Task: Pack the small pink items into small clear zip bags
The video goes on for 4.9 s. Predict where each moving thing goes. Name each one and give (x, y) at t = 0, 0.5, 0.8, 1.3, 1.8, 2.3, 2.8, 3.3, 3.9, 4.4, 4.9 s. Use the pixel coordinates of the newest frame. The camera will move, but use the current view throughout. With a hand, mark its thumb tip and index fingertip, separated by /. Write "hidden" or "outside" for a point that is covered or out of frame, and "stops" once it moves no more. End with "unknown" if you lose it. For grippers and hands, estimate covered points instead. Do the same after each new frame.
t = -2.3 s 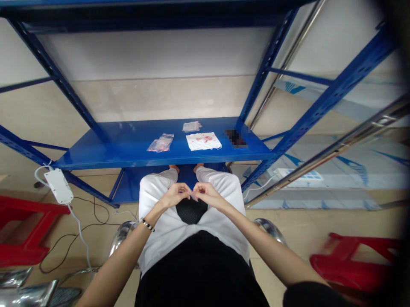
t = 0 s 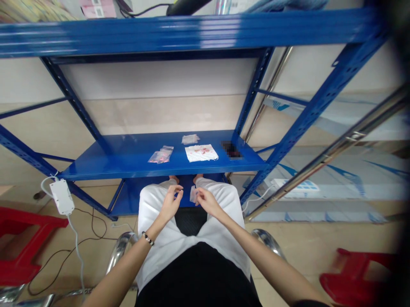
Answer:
small clear zip bag: (193, 195) (190, 191) (191, 189) (185, 184) (191, 192) (191, 197) (193, 200) stops
left hand: (183, 192)/(184, 191) (184, 192)/(184, 193) (184, 192)/(184, 194) (177, 187)/(177, 189) (185, 191)/(183, 192) (186, 197)/(186, 197) (188, 197)/(193, 197) (189, 198)/(195, 192) (189, 197)/(194, 194) (188, 201)/(194, 188) (190, 203)/(196, 192)
right hand: (196, 197)/(192, 195) (193, 197)/(195, 180) (196, 195)/(205, 173) (200, 184)/(197, 181) (205, 185)/(192, 186) (201, 199)/(193, 194) (199, 200)/(194, 195) (199, 202)/(195, 197) (198, 201)/(194, 196) (196, 201)/(194, 199) (197, 202)/(195, 201)

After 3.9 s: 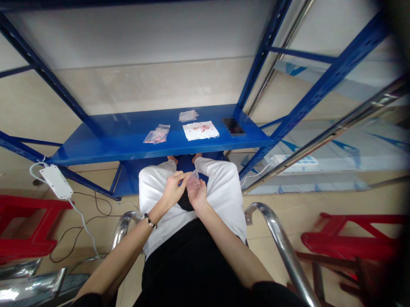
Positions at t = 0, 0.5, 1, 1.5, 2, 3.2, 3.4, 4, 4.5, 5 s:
small clear zip bag: (193, 181) (193, 182) (194, 181) (194, 178) (178, 161) (175, 159) (173, 154) (188, 109) (187, 112) hidden
left hand: (190, 177)/(195, 173) (189, 181)/(195, 168) (191, 182)/(196, 171) (190, 176)/(189, 165) (175, 168)/(176, 163) (171, 164)/(171, 161) (169, 161)/(170, 157) (170, 162)/(172, 156) (175, 166)/(177, 163) (178, 169)/(179, 167)
right hand: (199, 179)/(194, 176) (197, 180)/(195, 178) (197, 181)/(196, 180) (199, 180)/(201, 184) (217, 123)/(220, 127) (210, 104)/(204, 109) (211, 104)/(205, 109) (194, 109)/(195, 104) (170, 128)/(171, 123) (167, 120)/(166, 120)

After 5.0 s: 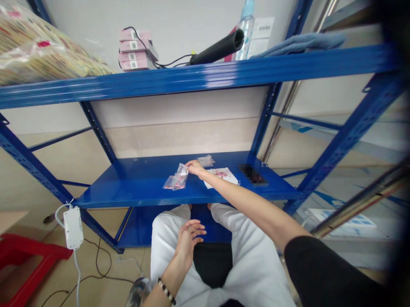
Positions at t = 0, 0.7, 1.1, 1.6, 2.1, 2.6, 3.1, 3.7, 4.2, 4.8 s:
small clear zip bag: (181, 175) (219, 233) (213, 238) (214, 253) (212, 250) (213, 245) (216, 244) (216, 248) (216, 245) (215, 252)
left hand: (198, 226)/(198, 221) (214, 238)/(216, 247) (212, 239)/(210, 246) (210, 240)/(209, 248) (212, 239)/(208, 244) (213, 234)/(209, 241) (213, 235)/(212, 241) (214, 240)/(215, 247) (211, 242)/(212, 247) (210, 245)/(213, 247)
right hand: (186, 169)/(185, 169) (218, 227)/(220, 234) (211, 244)/(214, 247) (207, 248)/(209, 250) (208, 239)/(211, 243) (209, 241)/(209, 245) (214, 241)/(215, 246) (215, 240)/(220, 246) (215, 238)/(217, 246) (216, 243)/(217, 250)

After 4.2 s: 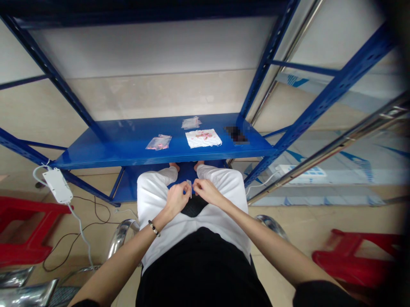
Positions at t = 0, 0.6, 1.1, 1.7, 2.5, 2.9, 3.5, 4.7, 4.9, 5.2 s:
small clear zip bag: (192, 189) (191, 194) (193, 184) (197, 174) (195, 179) (195, 180) (192, 182) (192, 184) (191, 180) (188, 173)
left hand: (190, 189)/(191, 193) (190, 191)/(192, 193) (189, 189)/(190, 192) (185, 174)/(190, 177) (189, 179)/(190, 177) (190, 182)/(191, 175) (187, 187)/(192, 169) (188, 186)/(193, 171) (186, 181)/(189, 168) (181, 177)/(179, 170)
right hand: (194, 187)/(195, 192) (195, 190)/(195, 195) (197, 186)/(195, 184) (199, 181)/(202, 160) (207, 173)/(197, 172) (208, 175)/(198, 179) (199, 181)/(192, 185) (194, 180)/(191, 186) (193, 179)/(192, 187) (197, 170)/(202, 179)

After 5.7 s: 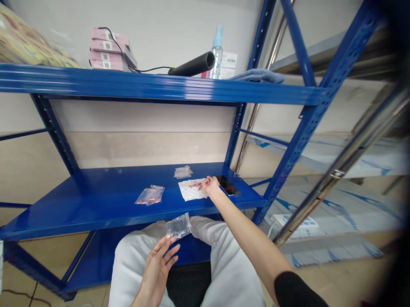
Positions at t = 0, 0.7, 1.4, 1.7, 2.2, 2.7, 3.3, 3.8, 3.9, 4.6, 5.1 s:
small clear zip bag: (179, 226) (178, 227) (177, 228) (174, 224) (182, 192) (180, 171) (180, 171) hidden hidden hidden hidden
small clear zip bag: hidden hidden hidden hidden hidden (150, 192) (146, 194) (154, 217) (162, 223) (182, 243) (182, 240)
left hand: (170, 241)/(168, 235) (169, 243)/(167, 236) (169, 241)/(166, 235) (166, 237)/(165, 233) (167, 238)/(166, 237) (172, 237)/(172, 241) (168, 237)/(166, 236) (148, 225)/(160, 223) (158, 229)/(168, 227) (179, 243)/(173, 241) (177, 243)/(172, 235)

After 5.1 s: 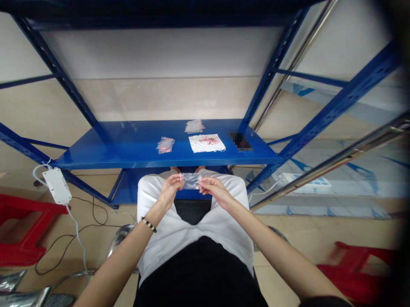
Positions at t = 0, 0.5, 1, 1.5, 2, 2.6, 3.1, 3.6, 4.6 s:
small clear zip bag: (190, 181) (194, 187) (192, 191) (192, 190) (193, 192) (195, 191) (195, 188) (194, 188) (192, 186)
left hand: (186, 183)/(182, 178) (192, 185)/(191, 186) (195, 188)/(194, 191) (195, 189)/(194, 192) (195, 187)/(194, 191) (199, 194)/(194, 193) (198, 194)/(194, 194) (196, 190)/(195, 192) (190, 191)/(190, 196)
right hand: (198, 184)/(198, 184) (194, 190)/(197, 192) (191, 192)/(195, 193) (193, 191)/(194, 194) (193, 191)/(195, 193) (195, 189)/(196, 190) (193, 187)/(194, 190) (193, 187)/(194, 189) (196, 190)/(197, 186)

